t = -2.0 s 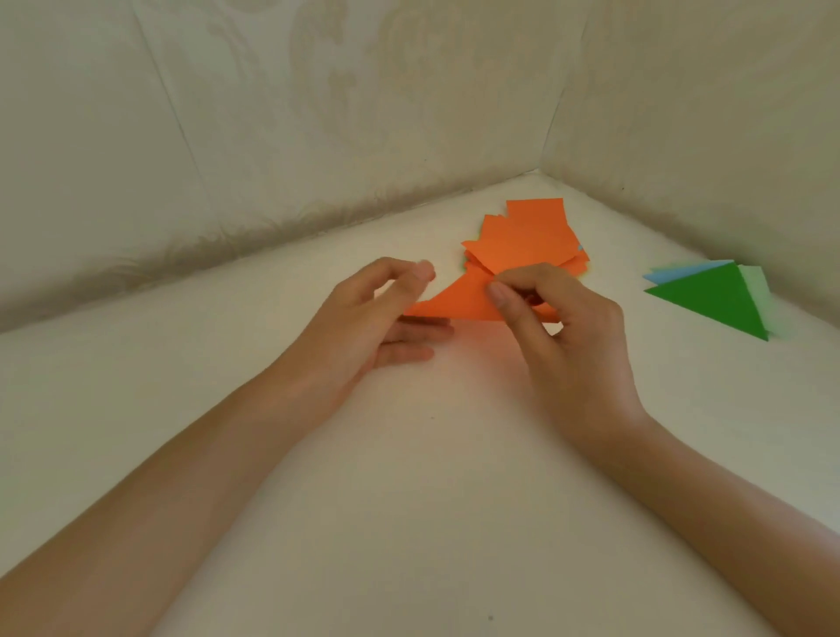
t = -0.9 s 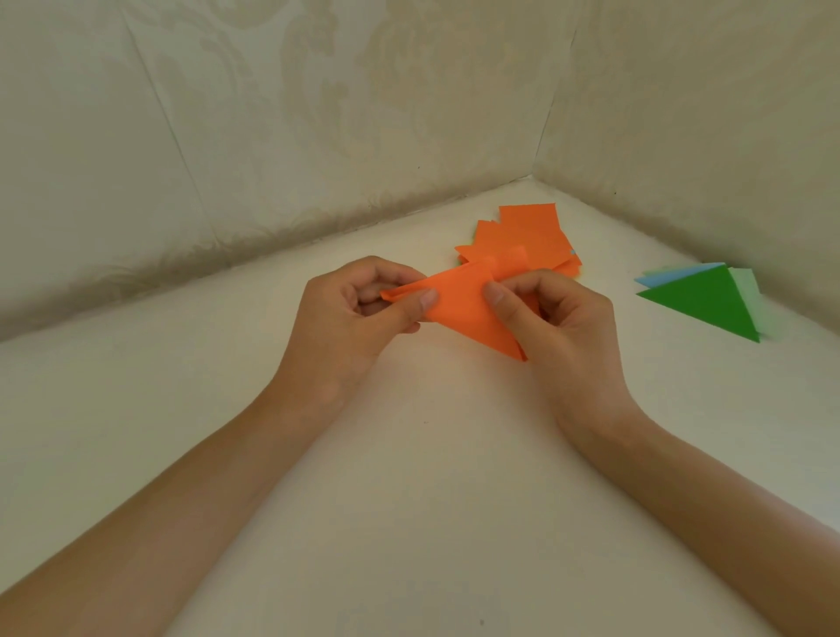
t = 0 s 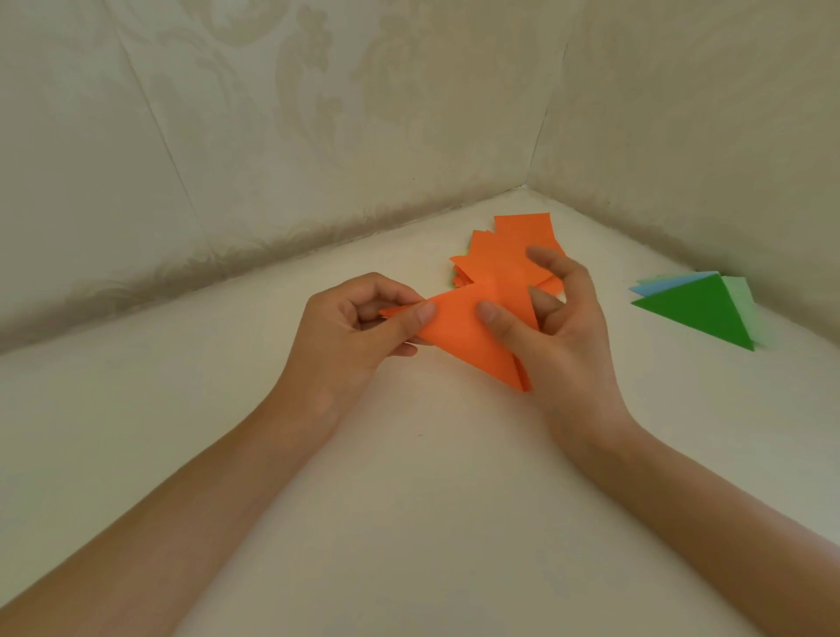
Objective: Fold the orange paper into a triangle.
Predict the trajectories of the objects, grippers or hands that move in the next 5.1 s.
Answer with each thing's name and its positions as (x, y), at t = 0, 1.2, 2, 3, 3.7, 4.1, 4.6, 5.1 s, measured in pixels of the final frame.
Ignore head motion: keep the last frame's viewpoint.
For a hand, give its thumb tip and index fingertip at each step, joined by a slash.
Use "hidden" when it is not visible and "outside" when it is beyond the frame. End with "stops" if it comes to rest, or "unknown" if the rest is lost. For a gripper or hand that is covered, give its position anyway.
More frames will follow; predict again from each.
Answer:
orange paper sheet: (475, 326) (486, 249) (469, 254) (450, 308) (457, 318) (458, 286) (465, 269) (477, 264)
left hand: (431, 310)/(426, 306) (424, 288)/(422, 305) (401, 287)/(397, 309) (417, 303)/(424, 314) (440, 349)/(452, 329) (422, 317)/(450, 290) (438, 320)/(455, 304) (461, 337)/(465, 322)
right hand: (479, 304)/(516, 256) (465, 286)/(464, 307) (523, 267)/(492, 310) (495, 310)/(494, 308) (491, 333)/(473, 330) (467, 345)/(461, 337) (474, 328)/(479, 323) (471, 334)/(473, 338)

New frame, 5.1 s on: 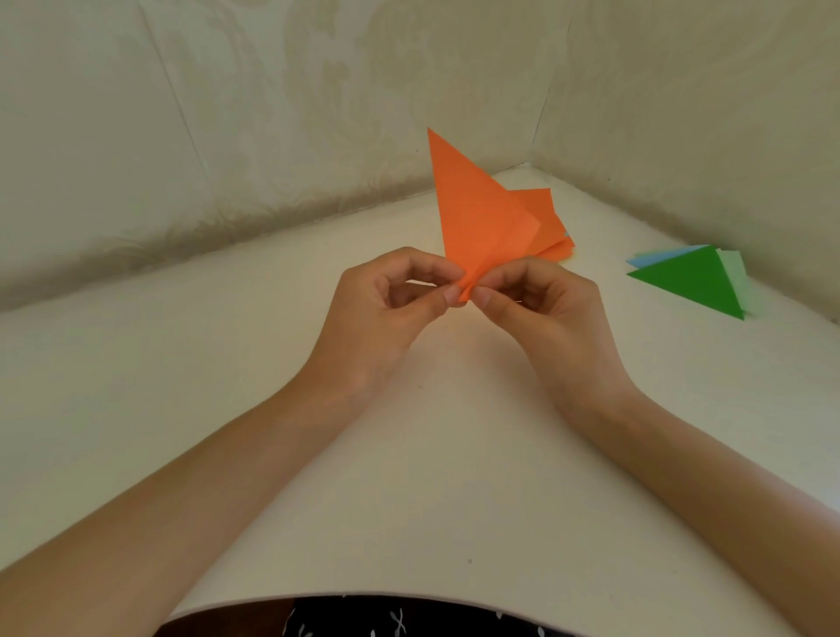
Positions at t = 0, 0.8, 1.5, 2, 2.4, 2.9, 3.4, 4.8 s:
orange paper sheet: (478, 223) (476, 225) (469, 231) (463, 230) (482, 239) (479, 268) (501, 253) (477, 242)
left hand: (461, 295)/(465, 277) (468, 305)/(467, 285) (456, 289)/(446, 262) (452, 292)/(448, 267) (443, 290)/(450, 264) (419, 284)/(438, 264) (441, 284)/(448, 270) (457, 300)/(462, 302)
right hand: (470, 293)/(472, 295) (471, 292)/(489, 282) (459, 292)/(464, 293) (472, 278)/(469, 302) (469, 287)/(475, 303) (483, 286)/(482, 272) (518, 274)/(488, 277) (489, 269)/(494, 290)

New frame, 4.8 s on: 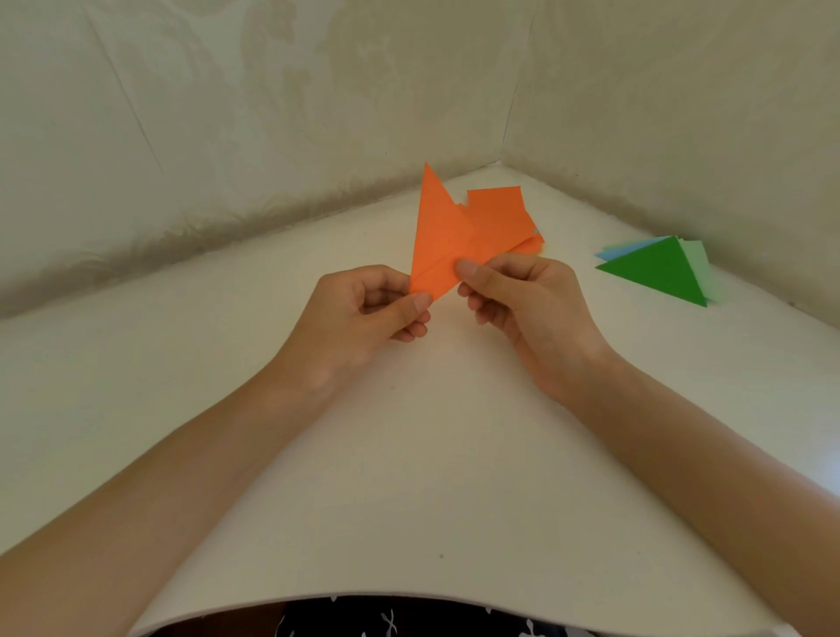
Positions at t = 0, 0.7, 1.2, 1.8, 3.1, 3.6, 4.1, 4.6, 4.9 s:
orange paper sheet: (442, 242) (475, 231) (433, 240) (430, 264) (419, 209) (419, 246) (437, 239) (427, 240) (434, 247)
left hand: (426, 300)/(430, 301) (425, 288)/(425, 310) (407, 270)/(410, 279) (399, 286)/(410, 266) (387, 280)/(404, 256) (389, 256)/(396, 251) (402, 264)/(409, 264) (395, 272)/(402, 284) (400, 276)/(404, 291)
right hand: (456, 268)/(461, 288) (468, 266)/(470, 274) (452, 263)/(468, 212) (446, 296)/(441, 247) (466, 273)/(455, 258) (458, 263)/(458, 264) (462, 272)/(495, 232) (458, 271)/(482, 238) (444, 284)/(449, 299)

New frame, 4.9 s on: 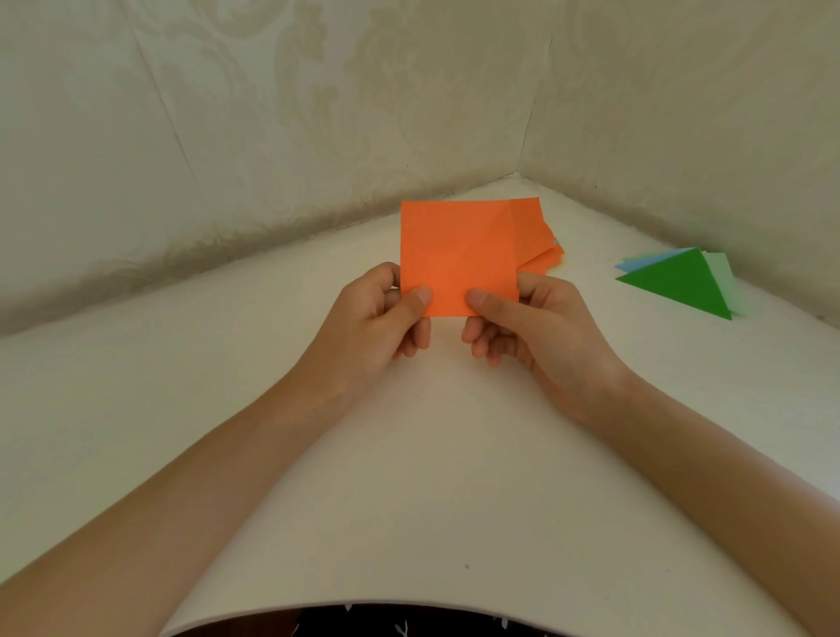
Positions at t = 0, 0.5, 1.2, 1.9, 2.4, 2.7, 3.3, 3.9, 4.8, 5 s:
orange paper sheet: (458, 259) (467, 256) (475, 253) (478, 307) (485, 348) (478, 350) (467, 350) (481, 353) (516, 333) (596, 290)
left hand: (423, 287)/(427, 301) (418, 285)/(429, 288) (444, 289)/(452, 299) (442, 295)/(445, 317) (457, 341)/(468, 313) (434, 350)/(438, 348) (406, 382)/(423, 359) (407, 384)/(423, 360) (492, 334)/(500, 331) (530, 294)/(528, 275)
right hand: (467, 295)/(473, 310) (494, 269)/(505, 240) (485, 265)/(486, 264) (471, 283)/(471, 297) (479, 300)/(478, 321) (477, 298)/(484, 307) (481, 319)/(479, 300) (567, 381)/(511, 370) (521, 345)/(536, 323) (611, 292)/(621, 292)

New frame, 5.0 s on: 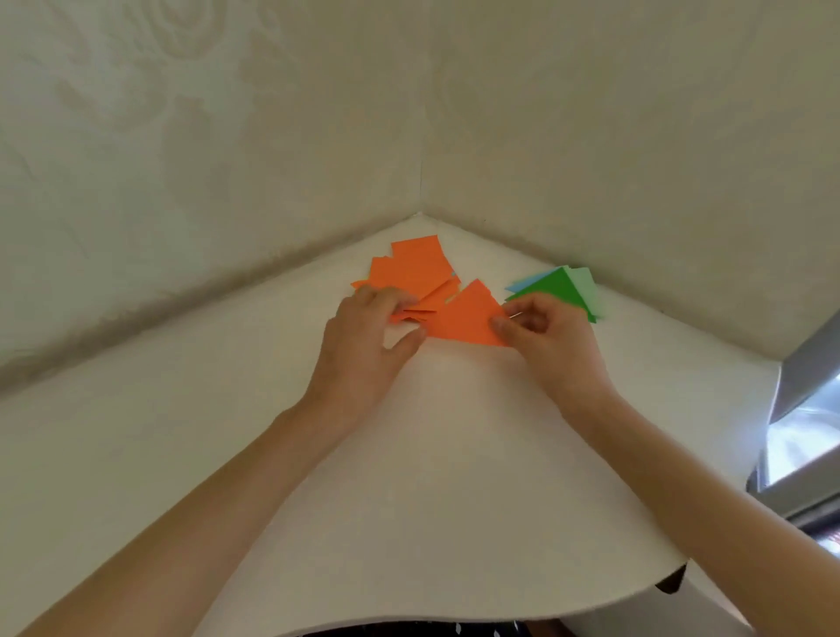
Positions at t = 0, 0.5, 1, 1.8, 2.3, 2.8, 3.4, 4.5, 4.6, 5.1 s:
orange paper sheet: (470, 319) (537, 305) (540, 294) (564, 296) stops
orange paper sheet: (408, 277) (408, 277) (408, 277) (403, 293) (365, 317) (356, 344) (359, 361) (347, 336) (348, 340) (355, 388)
left hand: (424, 326)/(421, 310) (433, 351)/(423, 341) (402, 334)/(402, 322) (324, 368)/(333, 356) (329, 323)/(306, 290) (331, 338)/(338, 329) (313, 399)/(320, 400) (322, 392)/(305, 341) (322, 391)/(310, 348) (320, 393)/(317, 346)
right hand: (491, 316)/(496, 315) (562, 309)/(549, 289) (564, 291)/(540, 275) (410, 321)/(405, 319) (399, 273)/(393, 280) (356, 342)/(347, 327) (369, 395)/(354, 377) (347, 367)/(334, 362) (342, 364)/(346, 365) (343, 371)/(362, 376)

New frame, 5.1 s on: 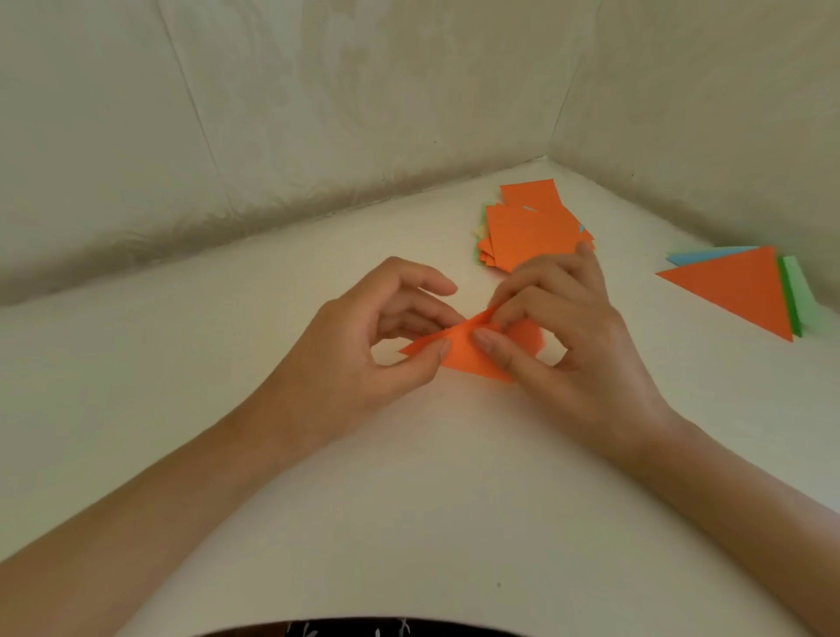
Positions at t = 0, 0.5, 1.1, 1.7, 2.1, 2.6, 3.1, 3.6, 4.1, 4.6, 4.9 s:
orange paper sheet: (480, 348) (505, 336) (504, 350) (505, 350) (508, 350) (524, 341) (514, 395) (532, 222) (530, 239) (539, 244) (545, 241)
left hand: (457, 348)/(459, 288) (452, 337)/(451, 314) (449, 334)/(454, 305) (450, 329)/(445, 317) (448, 328)/(447, 318) (453, 332)/(453, 340) (490, 367)/(489, 391) (488, 240)/(497, 286) (489, 253)/(504, 295) (501, 260)/(498, 304) (522, 297)/(508, 318)
right hand: (477, 326)/(491, 335) (481, 326)/(490, 284) (487, 310)/(496, 331) (499, 306)/(498, 325) (503, 304)/(499, 323) (505, 301)/(512, 316) (484, 334)/(477, 354) (497, 285)/(479, 315) (528, 261)/(535, 291) (533, 271)/(536, 295) (545, 262)/(563, 291)

